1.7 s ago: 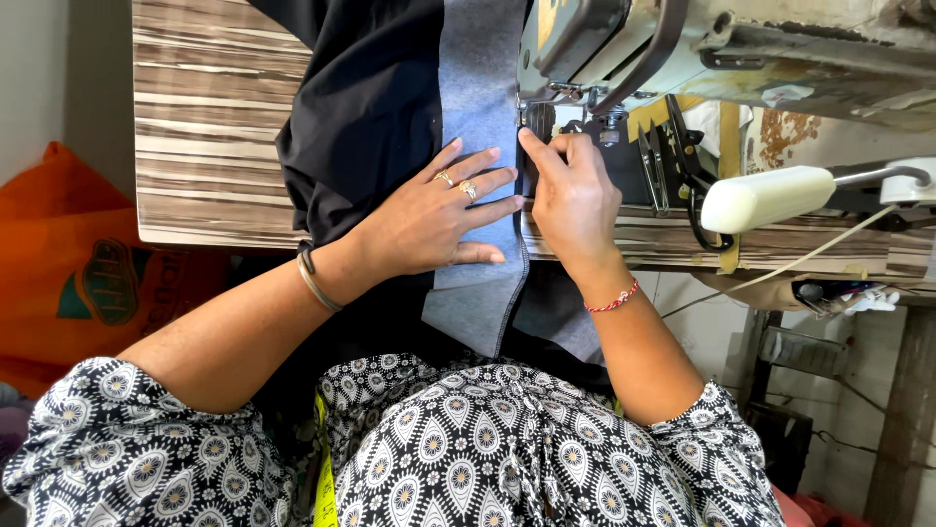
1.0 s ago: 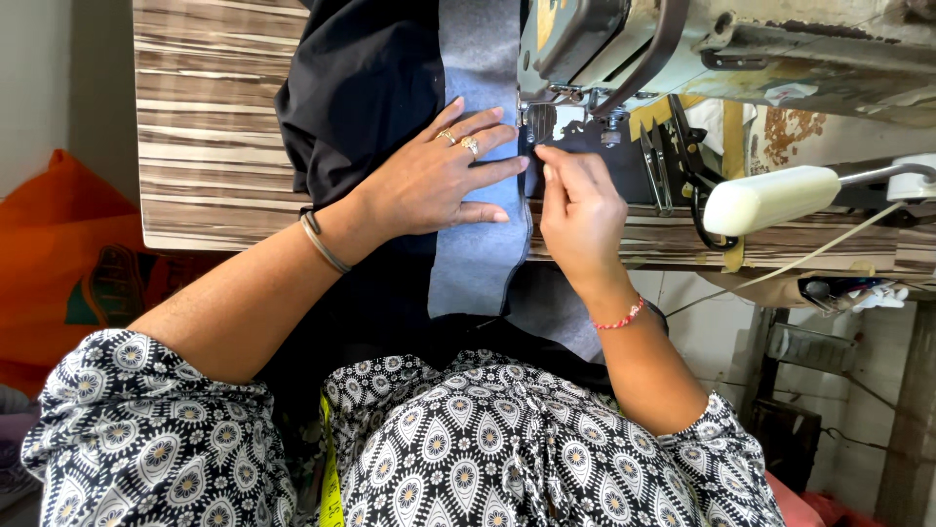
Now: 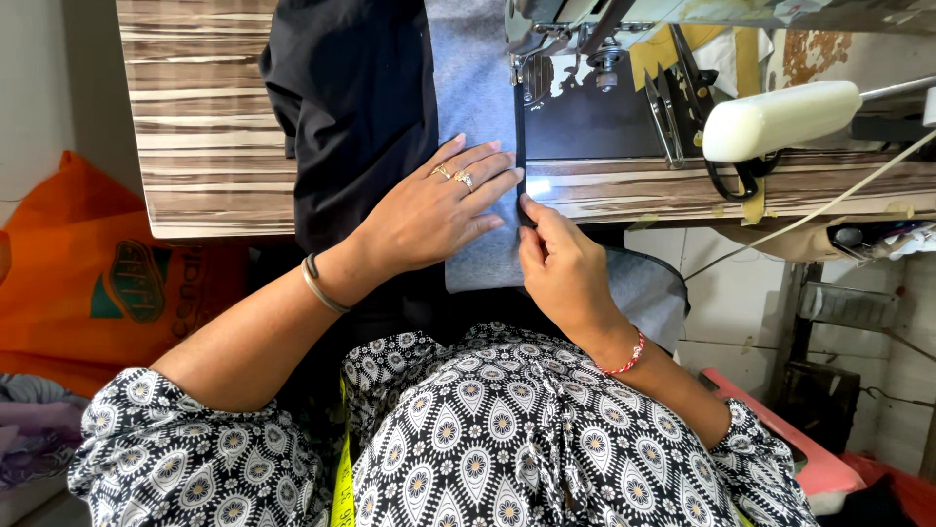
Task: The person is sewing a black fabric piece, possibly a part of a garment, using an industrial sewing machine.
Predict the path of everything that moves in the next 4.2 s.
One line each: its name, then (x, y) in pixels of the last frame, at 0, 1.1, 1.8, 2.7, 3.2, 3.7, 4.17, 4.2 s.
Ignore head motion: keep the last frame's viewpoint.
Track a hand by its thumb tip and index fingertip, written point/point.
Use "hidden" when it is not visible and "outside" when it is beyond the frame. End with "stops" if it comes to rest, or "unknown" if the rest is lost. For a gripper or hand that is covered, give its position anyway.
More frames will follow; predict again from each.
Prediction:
black fabric piece with grey interfacing strip: (402, 124) (391, 97) (386, 69) (397, 106) (392, 92) (391, 76) stops
left hand: (506, 220)/(519, 175) (503, 218)/(515, 154) (502, 163)/(520, 102) (508, 225)/(522, 176) (504, 238)/(518, 177) (512, 201)/(524, 141) (513, 212)/(521, 153) (511, 215)/(519, 161)
right hand: (525, 225)/(523, 200) (543, 114)/(519, 98) (537, 161)/(551, 131) (520, 225)/(520, 204) (545, 119)/(524, 105) (552, 143)/(539, 124) (527, 197)/(530, 180) (527, 197)/(529, 180)

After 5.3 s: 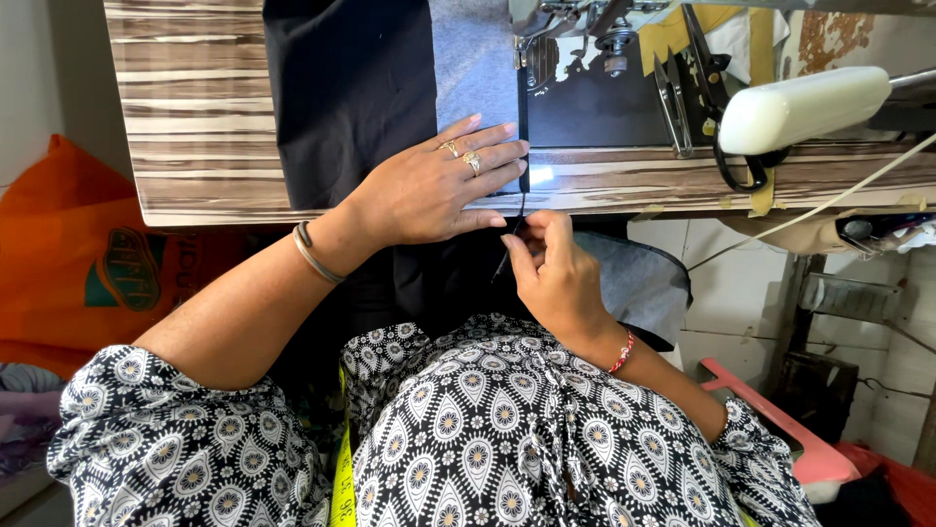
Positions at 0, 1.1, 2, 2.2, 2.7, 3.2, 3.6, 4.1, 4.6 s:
black fabric piece with grey interfacing strip: (388, 81) (380, 34) (375, 13) (373, 10) (363, 2) (368, 2) (377, 17) stops
black fabric piece with grey interfacing strip: (632, 290) (632, 290) (632, 290) (632, 290) (632, 290) (632, 290) (632, 290) (428, 244) (409, 268)
left hand: (507, 227)/(529, 171) (502, 197)/(521, 151) (497, 139)/(509, 113) (494, 121)/(513, 95) (490, 109)/(512, 88) (491, 92)/(508, 80) (515, 198)/(471, 143) (374, 178)/(361, 207) (509, 206)/(517, 150)
right hand: (510, 238)/(530, 227) (557, 101)/(525, 92) (561, 104)/(526, 86) (565, 105)/(527, 82) (813, 138)/(854, 119) (839, 140)/(919, 122) (775, 168)/(830, 141) (557, 199)/(569, 186) (584, 184)/(583, 172)

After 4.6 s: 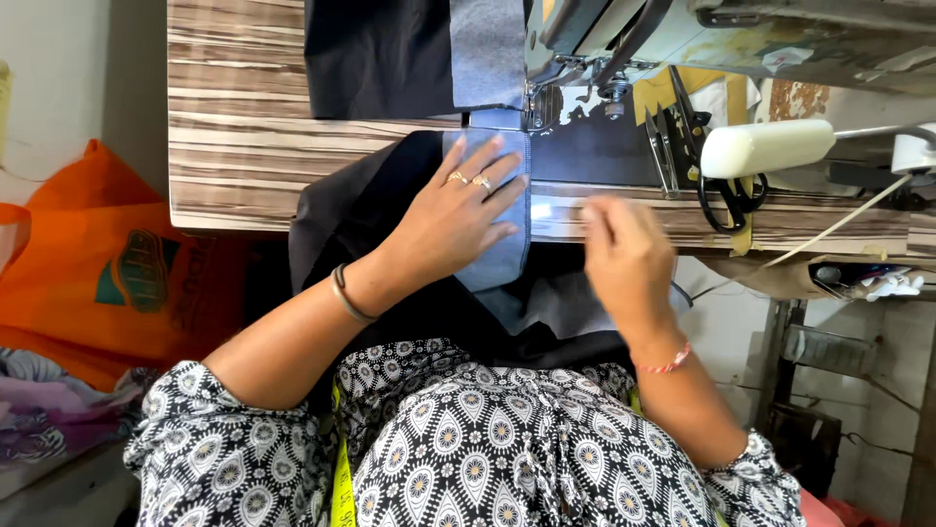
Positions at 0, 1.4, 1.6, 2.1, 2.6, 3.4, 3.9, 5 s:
black fabric piece with grey interfacing strip: (424, 271) (437, 263) (440, 263) (434, 262) (433, 262) (431, 257) (424, 254) (426, 240)
left hand: (514, 228)/(525, 177) (522, 199)/(525, 160) (522, 198)/(524, 159) (523, 210)/(529, 170) (522, 208)/(529, 167) (524, 203)/(528, 159) (525, 197)/(528, 156) (522, 177)/(531, 135)
right hand: (583, 212)/(583, 202) (529, 235)/(548, 209) (527, 238)/(535, 202) (545, 207)/(536, 186) (563, 157)/(533, 139) (568, 135)/(543, 118) (569, 142)/(536, 120) (615, 144)/(595, 104)

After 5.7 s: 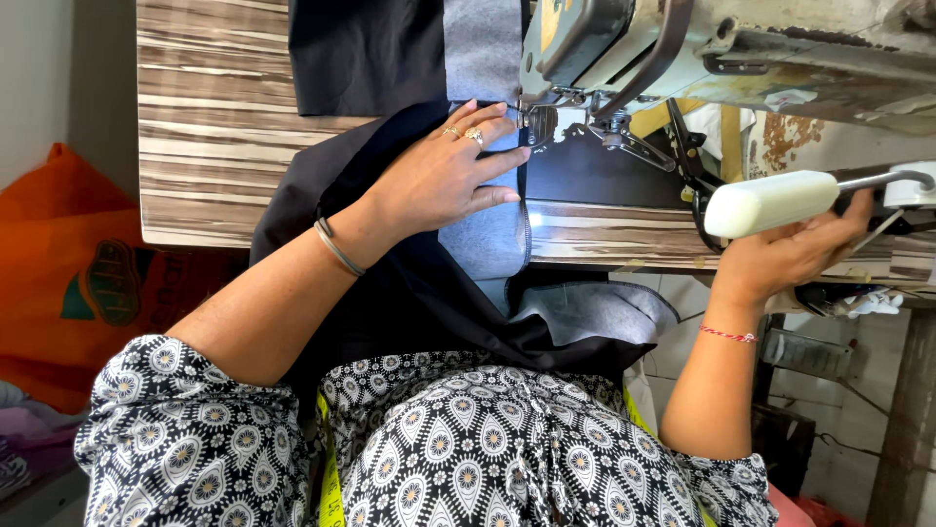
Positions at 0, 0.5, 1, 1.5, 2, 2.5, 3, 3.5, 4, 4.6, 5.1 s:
black fabric piece with grey interfacing strip: (417, 261) (413, 264) (396, 248) (403, 228) (399, 226) (388, 238) (397, 236) (392, 217) (395, 203) (372, 196) (377, 193)
left hand: (515, 198)/(525, 154) (515, 198)/(525, 154) (503, 224)/(521, 167) (503, 235)/(519, 197) (503, 271)/(524, 220) (501, 259)/(521, 208) (502, 218)/(521, 171) (491, 176)/(499, 146) (329, 248)/(298, 169) (508, 259)/(515, 220) (510, 267)/(528, 227)
right hand: (806, 225)/(863, 193) (761, 229)/(831, 203) (526, 225)/(538, 218) (522, 283)/(525, 252) (518, 276)/(517, 255) (549, 165)/(531, 148) (557, 171)/(531, 143) (520, 214)/(535, 223) (507, 311)/(530, 318) (518, 321)/(528, 277) (521, 315)/(518, 282)

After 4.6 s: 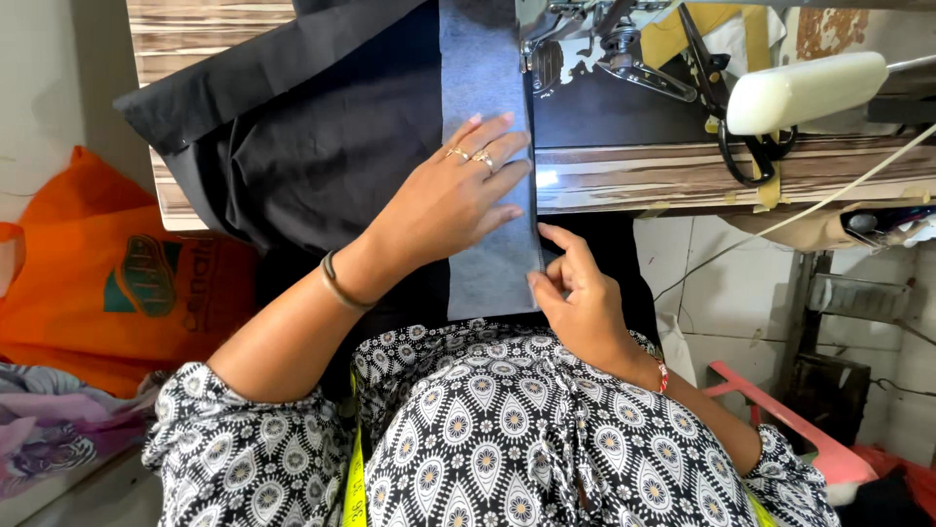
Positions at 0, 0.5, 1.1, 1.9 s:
black fabric piece with grey interfacing strip: (373, 161) (378, 156) (369, 151) (357, 126)
left hand: (519, 213)/(521, 169) (521, 220)/(537, 176) (512, 254)/(529, 192) (509, 193)/(524, 128)
right hand: (536, 277)/(542, 231) (538, 270)/(531, 236) (548, 173)/(536, 155) (567, 118)/(529, 84)

